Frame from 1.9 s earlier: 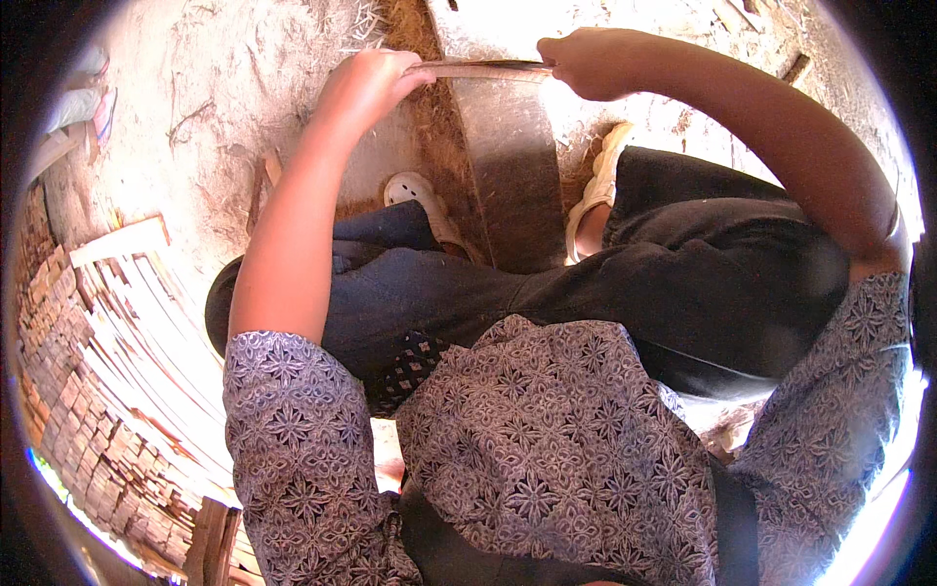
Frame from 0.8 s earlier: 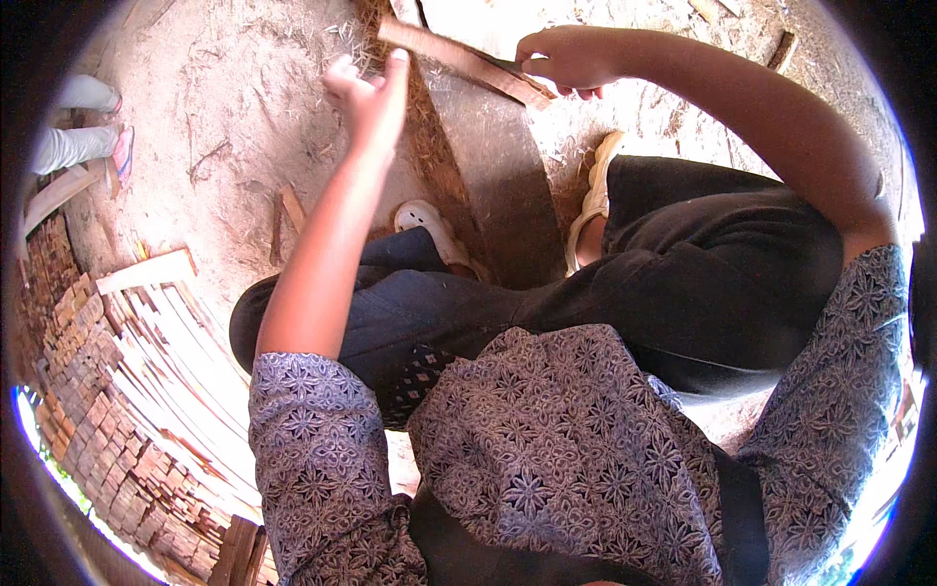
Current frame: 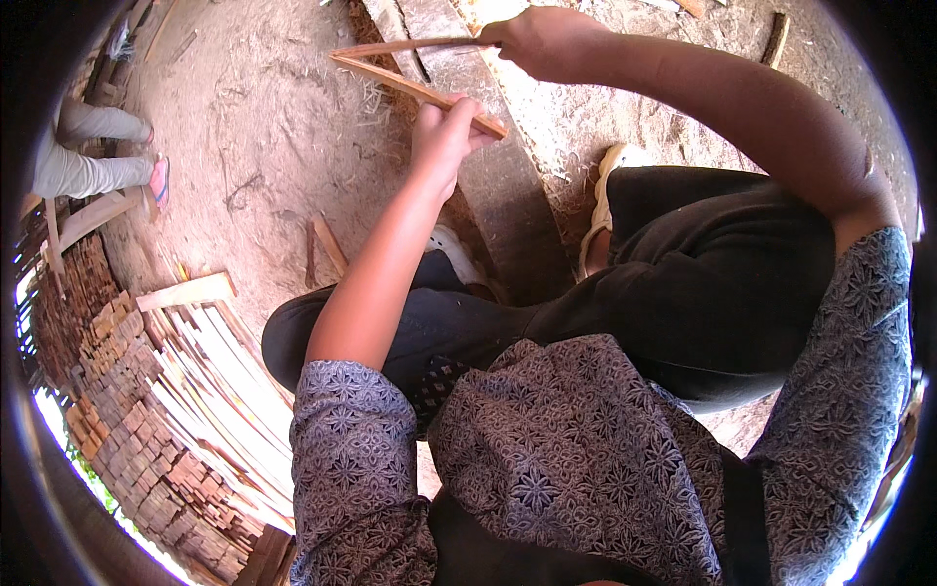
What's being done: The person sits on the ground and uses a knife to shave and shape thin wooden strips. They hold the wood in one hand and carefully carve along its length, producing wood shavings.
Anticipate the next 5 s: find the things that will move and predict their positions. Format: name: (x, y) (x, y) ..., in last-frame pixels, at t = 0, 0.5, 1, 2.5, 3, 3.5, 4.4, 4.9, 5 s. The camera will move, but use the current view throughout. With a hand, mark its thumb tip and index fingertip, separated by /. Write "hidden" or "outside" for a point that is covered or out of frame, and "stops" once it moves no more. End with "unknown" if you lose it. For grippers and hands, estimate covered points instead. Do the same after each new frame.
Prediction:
knife with wooden handle: (461, 42) (513, 52) (491, 68) (388, 81) (456, 68) (416, 78) (472, 71) (438, 81) (457, 74)
short reddish-brown wooden strip: (417, 91) (406, 96) (399, 105) (386, 78) (398, 88) (385, 84) (401, 84) stops
left hand: (474, 101)/(470, 94) (387, 111)/(392, 95) (381, 124)/(358, 97) (401, 95)/(388, 106) (399, 112)/(392, 120) (381, 99)/(385, 108) (407, 110)/(396, 123) (393, 109)/(388, 122) (392, 109)/(386, 123)
right hand: (505, 49)/(497, 36) (542, 49)/(532, 43) (524, 69)/(500, 61) (439, 99)/(415, 86) (487, 73)/(472, 65) (456, 86)/(428, 72) (512, 80)/(489, 68) (488, 93)/(459, 76) (500, 85)/(476, 71)

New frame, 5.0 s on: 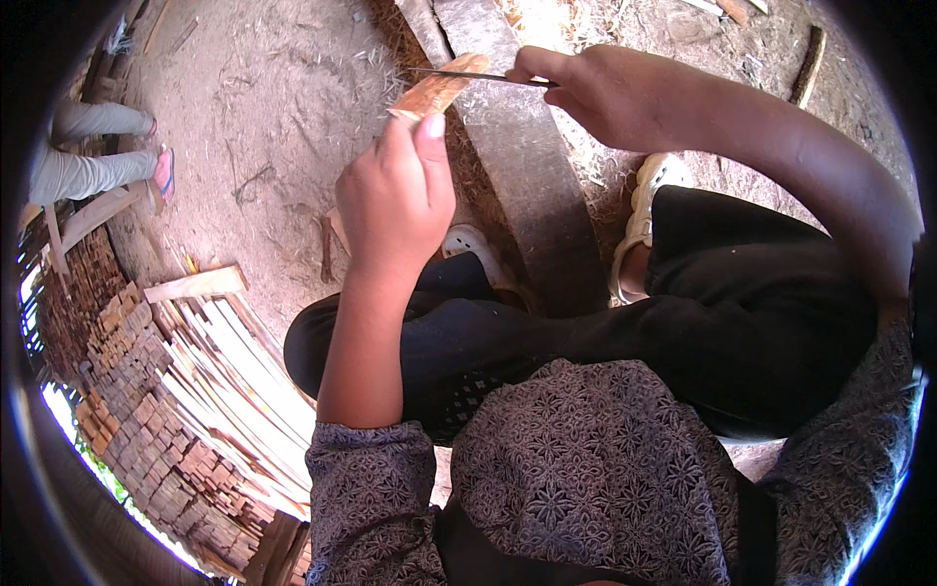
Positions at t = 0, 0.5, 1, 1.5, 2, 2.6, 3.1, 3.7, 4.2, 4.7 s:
knife with wooden handle: (505, 79) (497, 114) (526, 56) (487, 89) (486, 70) (531, 40) (542, 60) (608, 79) (635, 145) (588, 180)
short reddish-brown wooden strip: (436, 89) (455, 103) (449, 103) (441, 120) (436, 123) (422, 114) (418, 105) (461, 115) (361, 83) (416, 101)
left hand: (434, 121)/(423, 133) (470, 144)/(455, 167) (464, 150)/(454, 182) (457, 160)/(462, 204) (449, 159)/(459, 208) (411, 148)/(423, 186) (396, 145)/(401, 164) (416, 142)/(404, 139) (323, 125)/(327, 135) (417, 122)/(392, 122)
right hand: (555, 97)/(526, 77) (555, 133)/(520, 108) (552, 70)/(540, 54) (542, 108)/(517, 85) (532, 80)/(509, 66) (556, 47)/(550, 42) (565, 55)/(566, 58) (634, 88)/(589, 72) (671, 132)/(647, 128) (627, 166)/(607, 160)

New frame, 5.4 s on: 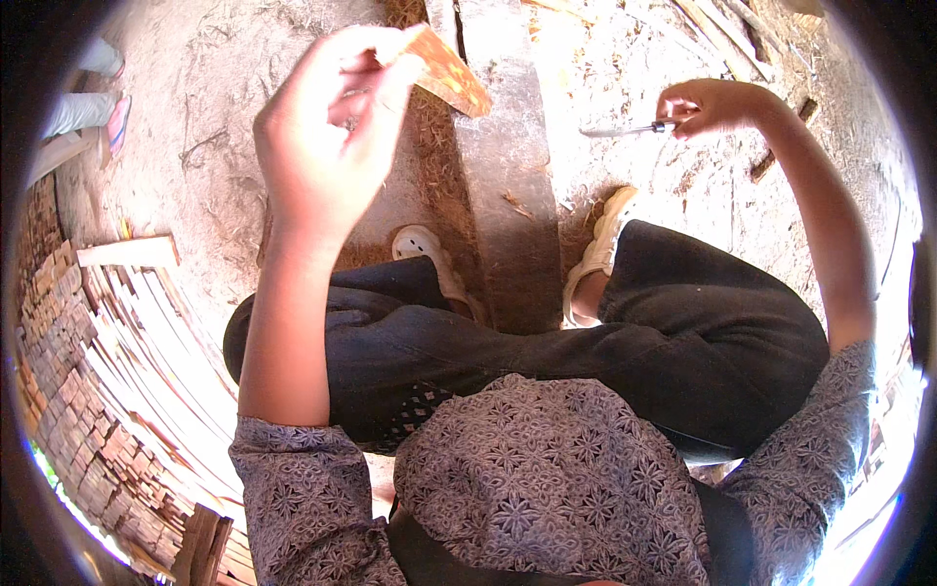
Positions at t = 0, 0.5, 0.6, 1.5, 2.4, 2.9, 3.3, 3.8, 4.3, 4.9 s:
knife with wooden handle: (641, 129) (623, 89) (621, 71) (539, 92) (504, 82) (499, 104) (448, 53) (499, 22) (507, 28) (569, 55)
short reddish-brown wooden strip: (444, 70) (473, 81) (481, 86) (472, 86) (464, 78) (464, 77) (458, 82) (457, 70) (438, 63) (440, 68)
left hand: (410, 67)/(399, 39) (438, 82)/(434, 45) (458, 104)/(456, 66) (445, 98)/(443, 63) (406, 73)/(410, 44) (401, 71)/(402, 48) (398, 45)/(391, 30) (356, 34)/(387, 13) (356, 30)/(391, 15) (371, 47)/(382, 26)
right hand: (679, 137)/(664, 118) (673, 96)/(655, 77) (671, 82)/(660, 64) (575, 89)/(594, 78) (550, 84)/(577, 70) (538, 82)/(574, 73) (560, 25)/(595, 15) (561, 34)/(553, 6) (542, 34)/(558, 18) (573, 61)/(588, 88)

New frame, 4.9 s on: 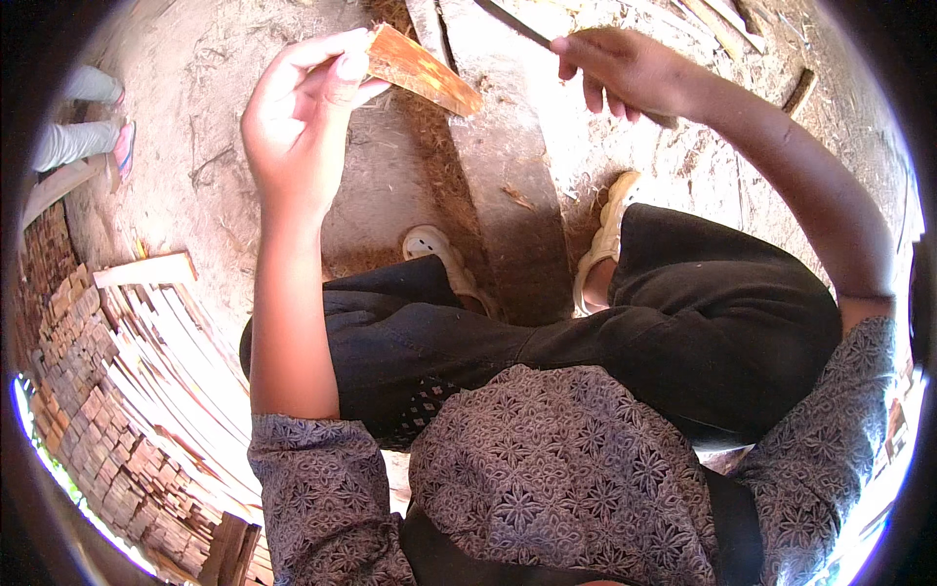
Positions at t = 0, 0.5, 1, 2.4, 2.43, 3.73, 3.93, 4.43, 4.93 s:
knife with wooden handle: (549, 44) (523, 67) (466, 56) (498, 78) (490, 71) (510, 83) (520, 100) (474, 68) (474, 71)
short reddish-brown wooden strip: (419, 70) (454, 63) (418, 60) (409, 56) (408, 56) (419, 63) (409, 71) (419, 62) (406, 71)
left hand: (351, 58)/(360, 37) (409, 77)/(405, 51) (367, 71)/(358, 52) (351, 59)/(343, 45) (352, 59)/(343, 45) (407, 48)/(390, 42) (386, 53)/(373, 47) (376, 59)/(358, 55) (369, 81)/(354, 77)
right hand: (552, 49)/(574, 75) (569, 88)/(535, 64) (513, 81)/(481, 51) (535, 88)/(509, 66) (529, 84)/(502, 59) (563, 123)/(547, 90) (566, 131)/(560, 108) (527, 112)/(515, 76) (522, 97)/(514, 69)

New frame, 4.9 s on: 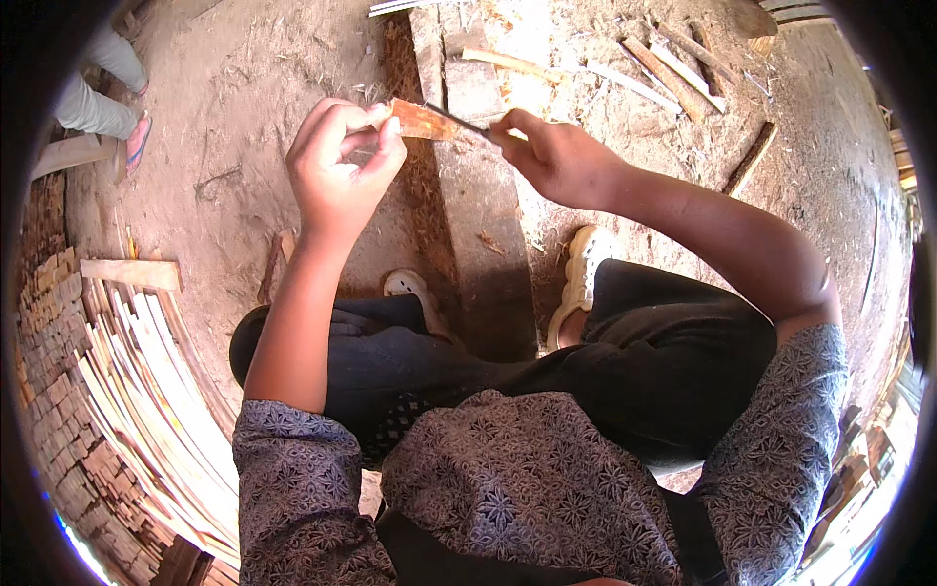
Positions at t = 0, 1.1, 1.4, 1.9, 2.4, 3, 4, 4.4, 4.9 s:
knife with wooden handle: (471, 129) (492, 134) (513, 151) (500, 140) (445, 121) (497, 143) (474, 81) (474, 63) (473, 63)
short reddish-brown wooden strip: (422, 122) (437, 122) (445, 119) (432, 125) (411, 131) (444, 132) (455, 115) stops
left hand: (392, 125)/(383, 119) (409, 126)/(399, 122) (418, 124)/(407, 118) (407, 128)/(398, 122) (375, 146)/(369, 138) (415, 139)/(408, 133) (424, 115)/(418, 107) (429, 114)/(423, 105) (424, 108)/(418, 99)
right hand: (506, 154)/(502, 130) (513, 159)/(538, 168) (526, 178)/(544, 173) (522, 168)/(541, 170) (489, 156)/(519, 163) (534, 167)/(556, 175) (526, 153)/(541, 149) (526, 133)/(540, 126) (521, 133)/(529, 136)

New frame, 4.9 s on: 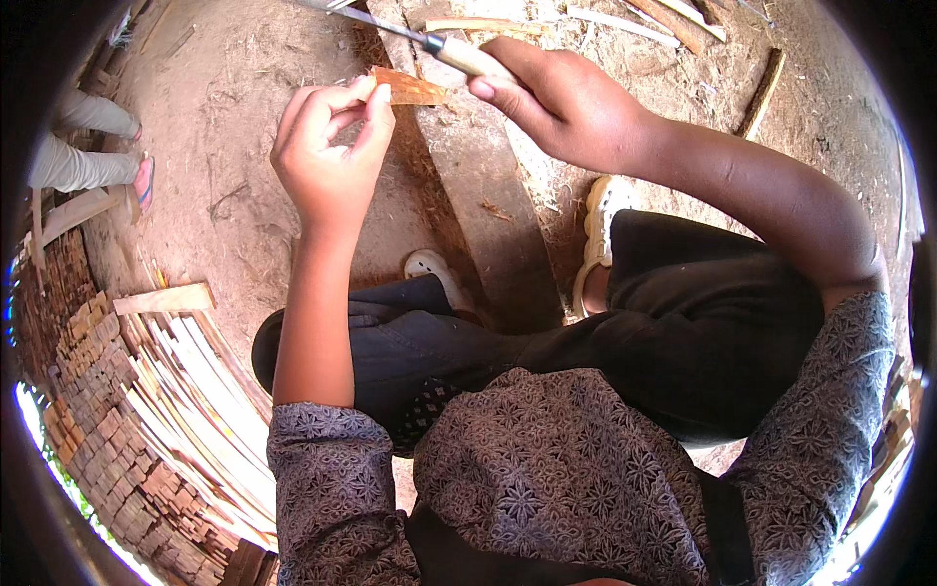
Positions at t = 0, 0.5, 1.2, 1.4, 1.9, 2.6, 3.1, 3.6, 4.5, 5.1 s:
knife with wooden handle: (413, 35) (412, 54) (483, 96) (458, 81) (473, 86) (389, 45) (425, 34) (463, 19) (459, 90) (421, 19)
left hand: (377, 93)/(368, 86) (376, 97)/(366, 90) (393, 103)/(383, 92) (395, 107)/(379, 91) (395, 103)/(375, 88) (381, 97)/(363, 88) (371, 111)/(352, 107) (373, 114)/(352, 116) (375, 115)/(356, 118) (378, 106)/(356, 108)
right hand: (479, 92)/(498, 94) (475, 91)/(499, 92) (508, 116)/(538, 118) (496, 100)/(523, 99) (501, 90)/(526, 90) (460, 74)/(456, 63) (472, 62)/(477, 46) (484, 63)/(487, 56) (486, 102)/(506, 95) (465, 77)/(478, 70)

